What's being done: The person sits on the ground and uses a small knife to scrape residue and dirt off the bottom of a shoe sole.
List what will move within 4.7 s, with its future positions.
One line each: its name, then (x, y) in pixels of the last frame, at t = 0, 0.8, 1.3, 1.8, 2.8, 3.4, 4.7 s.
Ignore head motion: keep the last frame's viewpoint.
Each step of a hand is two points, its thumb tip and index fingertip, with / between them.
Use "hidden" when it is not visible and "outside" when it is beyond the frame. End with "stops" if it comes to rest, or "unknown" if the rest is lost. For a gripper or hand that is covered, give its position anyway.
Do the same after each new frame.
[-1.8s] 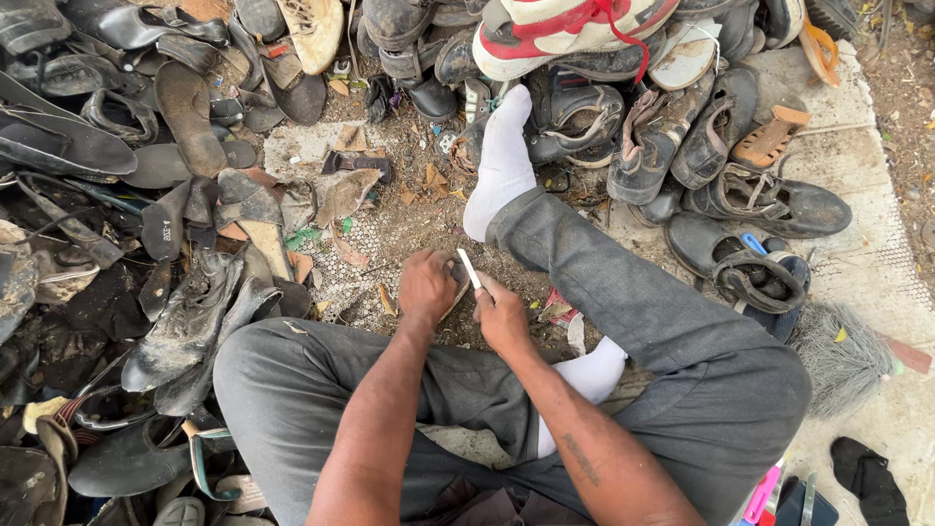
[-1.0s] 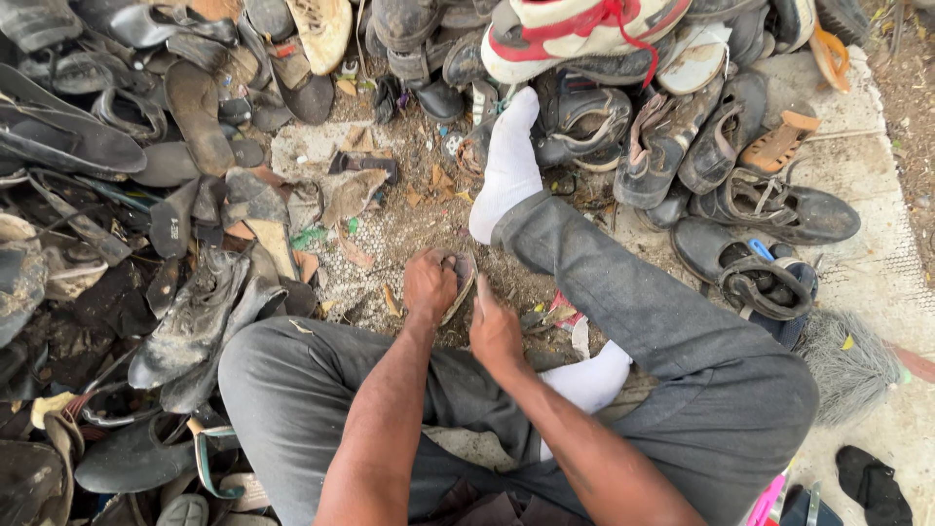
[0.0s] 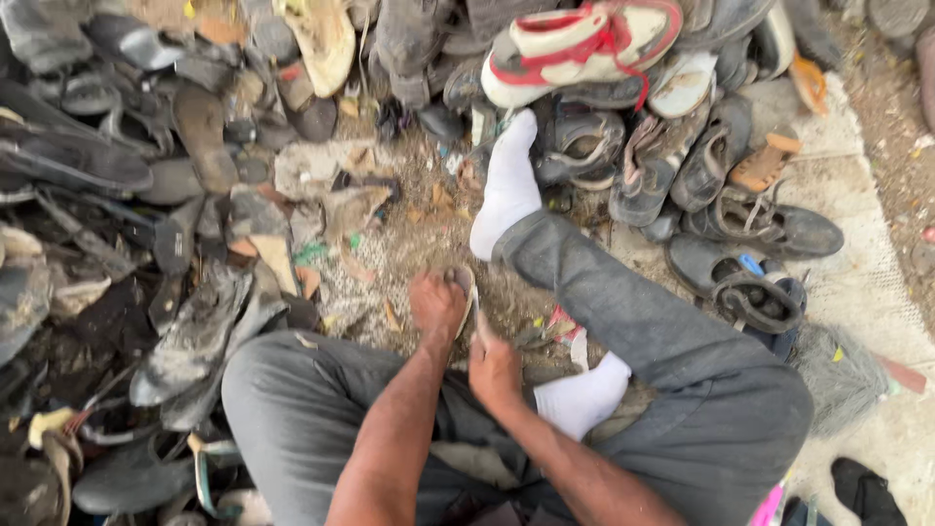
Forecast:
small knife: (476, 305) (485, 283) hidden hidden hidden (463, 277) (463, 277)
small worn pinkish sandal: (462, 297) (464, 307) (492, 317) (499, 304) (489, 319) (472, 326) (488, 311)
left hand: (448, 277)/(454, 271) (459, 277)/(465, 269) (493, 306)/(491, 292) (484, 317)/(471, 299) (478, 294)/(479, 294) (474, 284)/(479, 305) (490, 297)/(493, 297)
right hand: (475, 334)/(479, 305) (490, 316)/(502, 294) (500, 312)/(500, 304) (538, 294)/(525, 278) (485, 333)/(503, 313) (470, 344)/(486, 343) (476, 323)/(508, 290)

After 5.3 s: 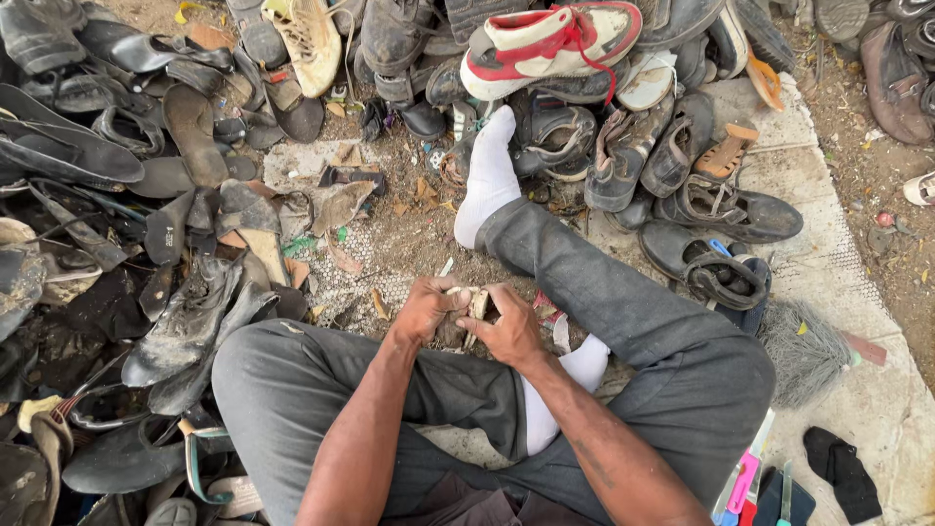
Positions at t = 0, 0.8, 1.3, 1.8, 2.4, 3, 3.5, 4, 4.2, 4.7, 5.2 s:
small knife: (444, 270) (422, 299) (458, 273) (521, 259) (506, 275) (506, 280) (505, 299) (518, 285) (510, 292) (504, 306) (505, 284)
small worn pinkish sandal: (467, 310) (489, 290) (488, 305) (494, 301) (493, 302) (493, 304) (478, 301) (488, 301) (489, 299) (478, 300) (481, 297)
left hand: (468, 293)/(469, 294) (499, 283)/(494, 288) (484, 284)/(483, 284) (492, 282)/(487, 285) (496, 280)/(489, 286) (496, 284)/(495, 294) (474, 274)/(466, 283) (487, 278)/(478, 284) (488, 279)/(481, 283) (471, 275)/(471, 280) (477, 273)/(472, 280)
right hand: (460, 324)/(482, 299) (415, 301)/(414, 303) (490, 263)/(497, 248) (534, 296)/(532, 294) (522, 311)/(524, 290) (521, 315)/(521, 292) (527, 339)/(525, 318) (533, 322)/(538, 297) (518, 315)/(520, 295) (516, 343)/(517, 318) (518, 314)/(518, 293)

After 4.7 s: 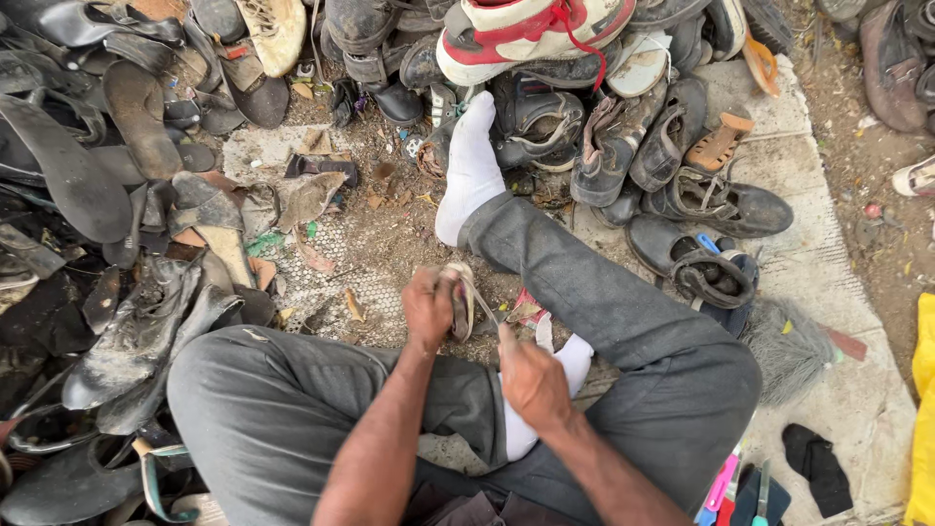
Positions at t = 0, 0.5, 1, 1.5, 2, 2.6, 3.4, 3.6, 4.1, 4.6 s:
small knife: (486, 310) (489, 289) (484, 290) (492, 295) (491, 301) (492, 292) hidden hidden hidden hidden
small worn pinkish sandal: (459, 298) (462, 297) (467, 302) (467, 304) (467, 299) (473, 306) (454, 299) (452, 299) (456, 306) (466, 315)
left hand: (451, 272)/(452, 276) (458, 271)/(453, 278) (461, 280)/(460, 273) (463, 282)/(462, 274) (463, 274)/(461, 276) (476, 286)/(472, 281) (454, 294)/(445, 287) (454, 298)/(445, 296) (455, 303)/(446, 301) (468, 322)/(456, 322)
right hand: (500, 349)/(501, 323) (503, 320)/(503, 298) (492, 322)/(492, 294) (506, 334)/(508, 309) (503, 340)/(506, 314) (502, 331)/(504, 304) (455, 282)/(445, 267) (459, 280)/(442, 272) (487, 270)/(459, 277) (491, 281)/(472, 295)

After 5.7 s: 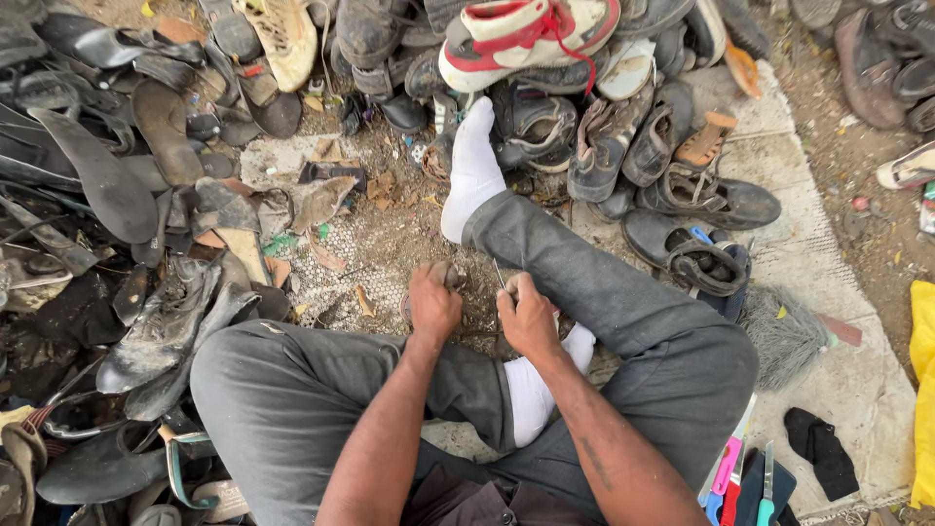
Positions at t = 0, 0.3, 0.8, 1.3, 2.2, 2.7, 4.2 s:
small knife: (501, 279) (486, 285) (482, 276) (483, 284) (478, 285) (474, 305) (470, 288)
left hand: (448, 284)/(453, 279) (462, 269)/(449, 275) (460, 267)/(450, 267) (461, 282)/(443, 289) (464, 273)/(450, 279) (459, 261)/(451, 264) (454, 268)/(443, 271)
right hand: (502, 293)/(511, 294) (487, 296)/(484, 301) (485, 287)/(480, 287) (492, 295)/(487, 305) (484, 298)/(476, 303) (478, 313)/(481, 318) (474, 304)/(474, 303)

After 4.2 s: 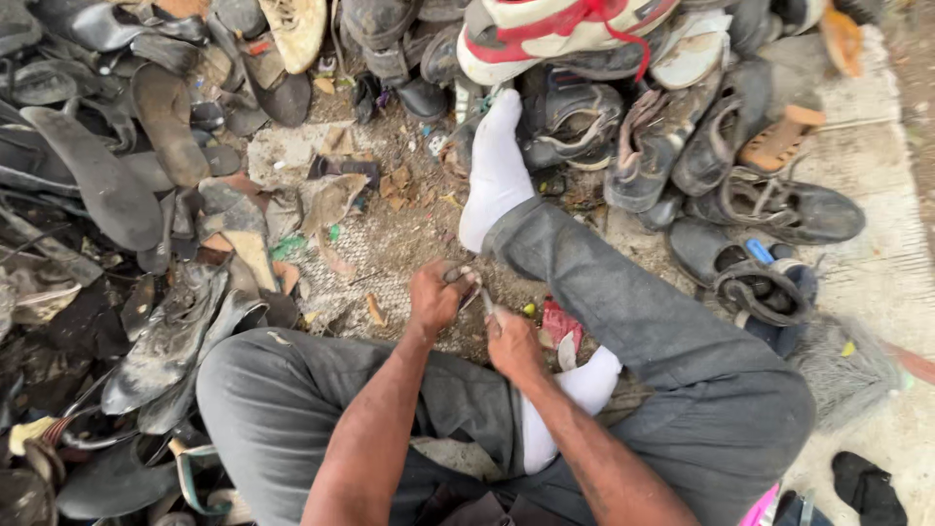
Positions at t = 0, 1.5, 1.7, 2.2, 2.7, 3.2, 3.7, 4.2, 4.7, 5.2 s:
small knife: (486, 302) (474, 309) (488, 300) (491, 313) (498, 307) (505, 302) (512, 297) stops
small worn pinkish sandal: (462, 288) (453, 282) (454, 282) (450, 289) (454, 325) (470, 328) (384, 292) (296, 227) (273, 201) (248, 173)
small grey-brown sole: hidden hidden hidden hidden hidden hidden (418, 363) (532, 361) (536, 359) (598, 321)
left hand: (470, 279)/(459, 281) (460, 259)/(449, 263) (458, 263)/(451, 269) (449, 257)/(450, 258) (463, 295)/(465, 286) (478, 315)/(468, 302) (394, 254)/(391, 278) (280, 189)/(294, 226) (386, 228)/(376, 234) (377, 252)/(370, 238)
right hand: (490, 319)/(491, 317) (478, 338)/(472, 303) (490, 323)/(488, 292) (494, 341)/(484, 314) (462, 336)/(463, 309) (487, 322)/(495, 299) (467, 344)/(466, 324) (540, 383)/(538, 360) (562, 367)/(549, 356) (637, 325)/(622, 301)

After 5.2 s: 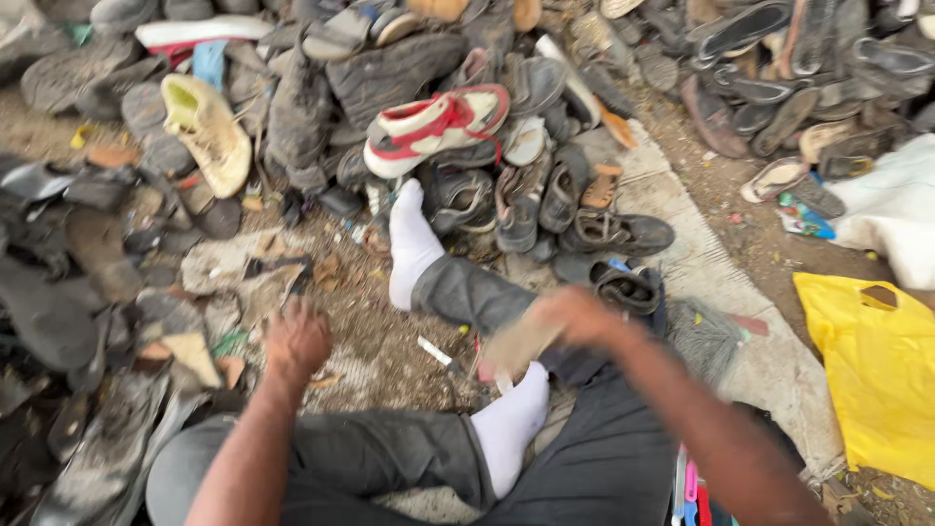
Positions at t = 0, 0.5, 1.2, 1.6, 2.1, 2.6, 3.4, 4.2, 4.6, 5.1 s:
small knife: (441, 357) (441, 357) (441, 357) (441, 357) (455, 350) (463, 347) (427, 341) (439, 350) (432, 350) (435, 359)
small worn pinkish sandal: (181, 276) (154, 250) (204, 242) stops
small grey-brown sole: (522, 342) (560, 252) (604, 150) stops
small tan leather sandal: (600, 187) (600, 187) (623, 188) (469, 274) (380, 318) (381, 315) (386, 317) (396, 321) (399, 325) (401, 333)
left hand: (318, 324)/(309, 315) (312, 307)/(303, 293) (319, 309)/(300, 294) (362, 327)/(345, 279) (374, 335)/(365, 317) (370, 321)/(368, 315) (380, 320)/(371, 311) (382, 318)/(378, 313) (391, 317)/(384, 316) (387, 317)/(388, 316)
right hand: (549, 328)/(533, 312) (605, 198)/(616, 188) (633, 197)/(641, 196) (500, 256)/(496, 261) (460, 373)/(469, 357) (453, 354)/(453, 344) (427, 347)/(421, 327) (422, 346)/(422, 332) (423, 349)/(425, 336) (434, 360)/(435, 349)

